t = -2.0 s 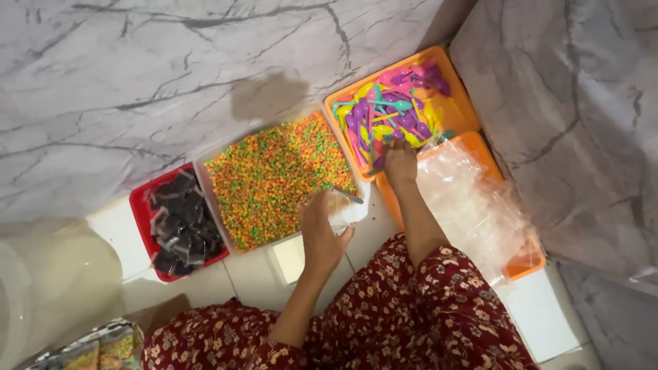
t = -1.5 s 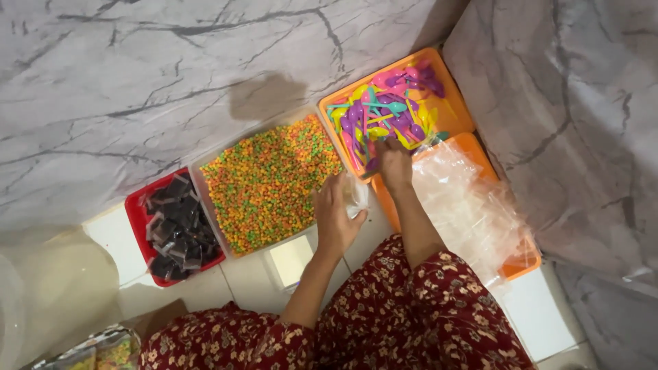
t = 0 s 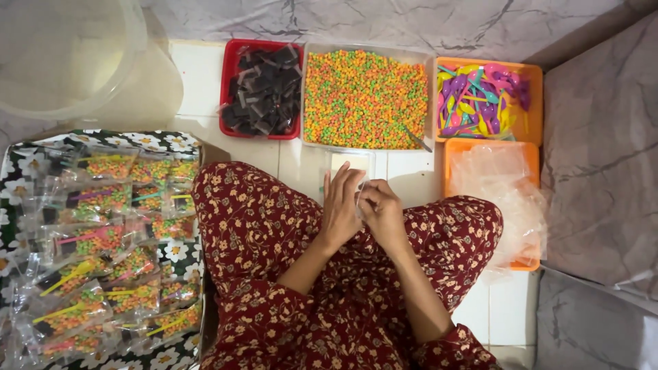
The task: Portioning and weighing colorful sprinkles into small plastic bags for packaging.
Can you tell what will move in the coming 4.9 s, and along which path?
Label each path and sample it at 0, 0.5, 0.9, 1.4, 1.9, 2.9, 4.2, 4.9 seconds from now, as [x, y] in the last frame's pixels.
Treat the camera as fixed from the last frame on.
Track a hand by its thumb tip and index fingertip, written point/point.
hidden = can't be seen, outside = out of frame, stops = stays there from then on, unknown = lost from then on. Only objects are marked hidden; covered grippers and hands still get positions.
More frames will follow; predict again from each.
small clear plastic bag: [360, 201] [365, 195] [335, 165] [324, 155] [327, 149] [352, 89] [349, 95] [349, 85]
teal plastic spoon: hidden [365, 190] [329, 168] [320, 162] [323, 156] hidden hidden hidden
metal spoon: [413, 137] [413, 137] [413, 137] [412, 136] [417, 91] [411, 78] [407, 86] [426, 93]
left hand: [362, 197]/[363, 170] [374, 201]/[373, 173] [347, 174]/[331, 148] [340, 166]/[319, 134] [346, 159]/[322, 126] [365, 109]/[347, 62] [359, 115]/[341, 72] [373, 102]/[345, 61]
right hand: [356, 201]/[356, 201] [373, 193]/[365, 193] [419, 154]/[425, 146] [417, 148]/[421, 145] [438, 93]/[437, 92] [443, 70]/[450, 60] [433, 78]/[439, 69] [443, 93]/[445, 83]

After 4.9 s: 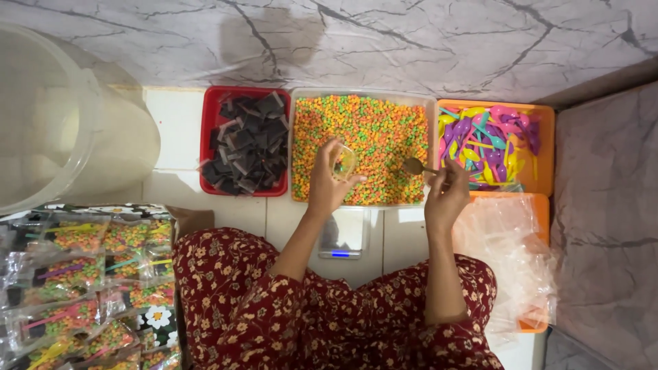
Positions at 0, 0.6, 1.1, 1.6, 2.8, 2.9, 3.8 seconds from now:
small clear plastic bag: [343, 162] [340, 165] [361, 160] [338, 172] [343, 220] [348, 217] [354, 233]
teal plastic spoon: hidden hidden hidden [345, 188] [338, 233] [340, 233] [344, 233]
metal spoon: [427, 170] [408, 163] [391, 162] [425, 184] stops
left hand: [369, 179]/[338, 137] [358, 184]/[337, 141] [383, 183]/[363, 133] [337, 158]/[336, 128] [337, 202]/[349, 188] [334, 211]/[338, 189] [310, 241]/[310, 223]
right hand: [444, 170]/[447, 159] [438, 162]/[443, 153] [408, 174]/[409, 156] [440, 186]/[443, 174] [364, 214]/[358, 209] [372, 213]/[370, 209] [391, 230]/[406, 216]

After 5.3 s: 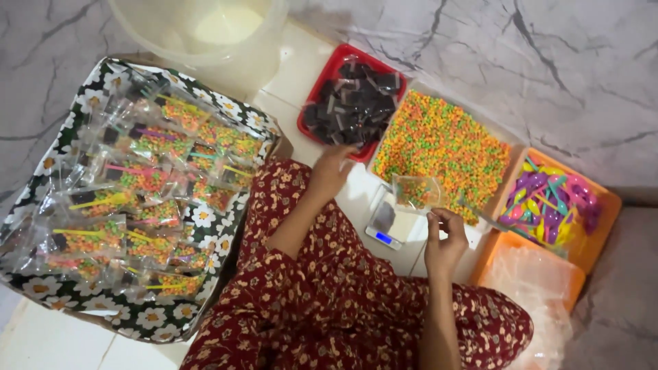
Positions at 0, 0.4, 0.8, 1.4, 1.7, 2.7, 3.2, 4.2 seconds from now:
small clear plastic bag: [414, 192] [388, 162] [373, 150] [378, 152] [394, 177] [427, 265] [442, 284] [425, 290]
dark chocolate sachet: hidden hidden hidden [350, 87] [406, 168] [433, 266] [430, 276] [425, 296]
left hand: [351, 165]/[357, 151] [332, 115]/[334, 110] [343, 98]/[347, 91] [357, 94]/[359, 94] [402, 154]/[408, 153] [447, 259]/[446, 253] [445, 293]/[449, 285] [428, 287]/[430, 288]
right hand: [430, 214]/[433, 212] [401, 179]/[401, 176] [384, 163]/[381, 158] [390, 161]/[387, 156] [408, 188]/[405, 184] [444, 285]/[439, 282] [454, 296]/[450, 295] [430, 305]/[433, 295]

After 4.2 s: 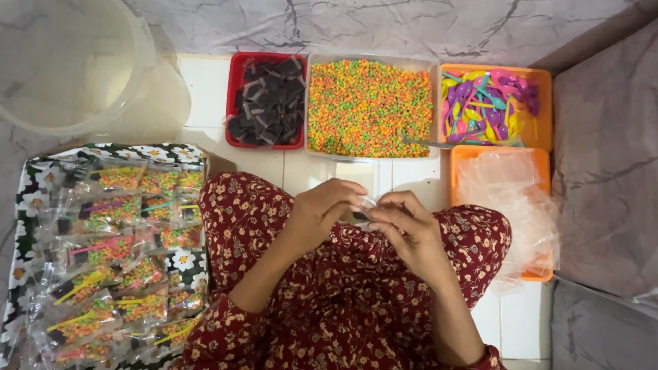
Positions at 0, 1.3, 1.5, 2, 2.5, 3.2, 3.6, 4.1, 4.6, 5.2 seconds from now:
small clear plastic bag: [365, 211] [384, 231] [384, 233] [380, 238] [384, 242] [242, 257] [109, 301] [24, 311] hidden hidden
dark chocolate sachet: [360, 215] [386, 229] [384, 229] [382, 233] [317, 246] [234, 262] [80, 313] hidden hidden hidden
left hand: [354, 204]/[357, 205] [382, 231]/[386, 215] [379, 231]/[381, 217] [378, 235]/[378, 219] [383, 240]/[384, 227] [289, 225]/[284, 219] [142, 270]/[130, 265] [129, 241]/[59, 281] [150, 229]/[101, 252] [326, 202]/[315, 167]
right hand: [374, 221]/[369, 210] [395, 236]/[408, 220] [392, 236]/[409, 222] [392, 238]/[411, 224] [392, 238]/[415, 226] [432, 178]/[434, 174] [429, 185]/[431, 176] [430, 189]/[431, 178] [423, 194]/[425, 183] [466, 201]/[470, 190]

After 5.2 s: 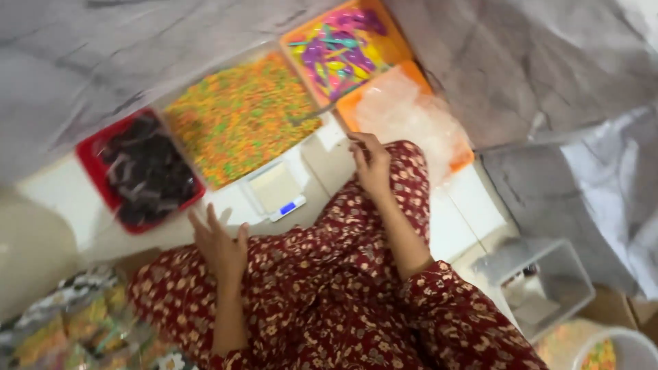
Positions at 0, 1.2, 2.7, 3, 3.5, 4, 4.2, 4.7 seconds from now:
small clear plastic bag: hidden [429, 143] [319, 194] [311, 195] [296, 204] [306, 183] [300, 171] [314, 117]
left hand: [247, 226]/[210, 205] [274, 217]/[251, 200] [329, 200]/[313, 174] [308, 219]/[300, 175] [313, 264]/[294, 180] [328, 195]/[316, 169] [322, 177]/[302, 155] [334, 127]/[311, 100]
right hand: [354, 146]/[349, 135] [423, 138]/[428, 142] [325, 198]/[325, 192] [324, 198]/[327, 196] [317, 208]/[324, 209] [323, 190]/[327, 190] [340, 113]/[335, 111] [327, 106]/[319, 68]

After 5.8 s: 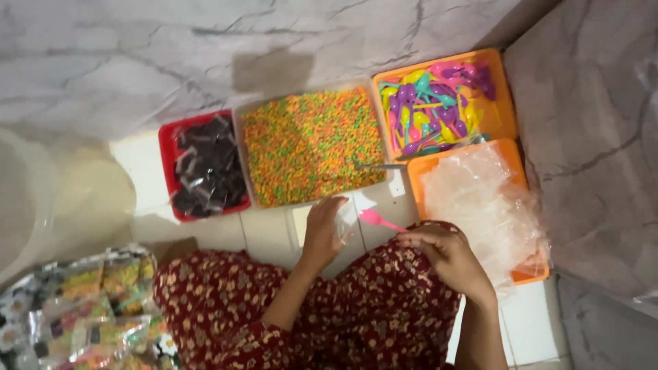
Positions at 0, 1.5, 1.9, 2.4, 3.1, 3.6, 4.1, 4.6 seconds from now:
metal spoon: [380, 166] [380, 166] [377, 159] [353, 154] [318, 148] [353, 166] [346, 143] [313, 151]
small clear plastic bag: [345, 221] [309, 234] [285, 226] [287, 201] [301, 160] [288, 157] [282, 166] [301, 155]
pink plastic spoon: [382, 221] [308, 226] hidden hidden hidden hidden hidden hidden
left hand: [352, 235]/[347, 199] [334, 243]/[310, 208] [309, 233]/[274, 198] [318, 214]/[281, 174] [324, 173]/[295, 133] [318, 170]/[280, 134] [307, 179]/[273, 143] [328, 171]/[293, 125]
right hand: [414, 240]/[398, 237] [372, 181]/[377, 174] [391, 160]/[394, 152] [364, 147]/[358, 145] [334, 136]/[329, 126] [360, 159]/[358, 156] [373, 135]/[372, 126] [326, 150]/[319, 138]

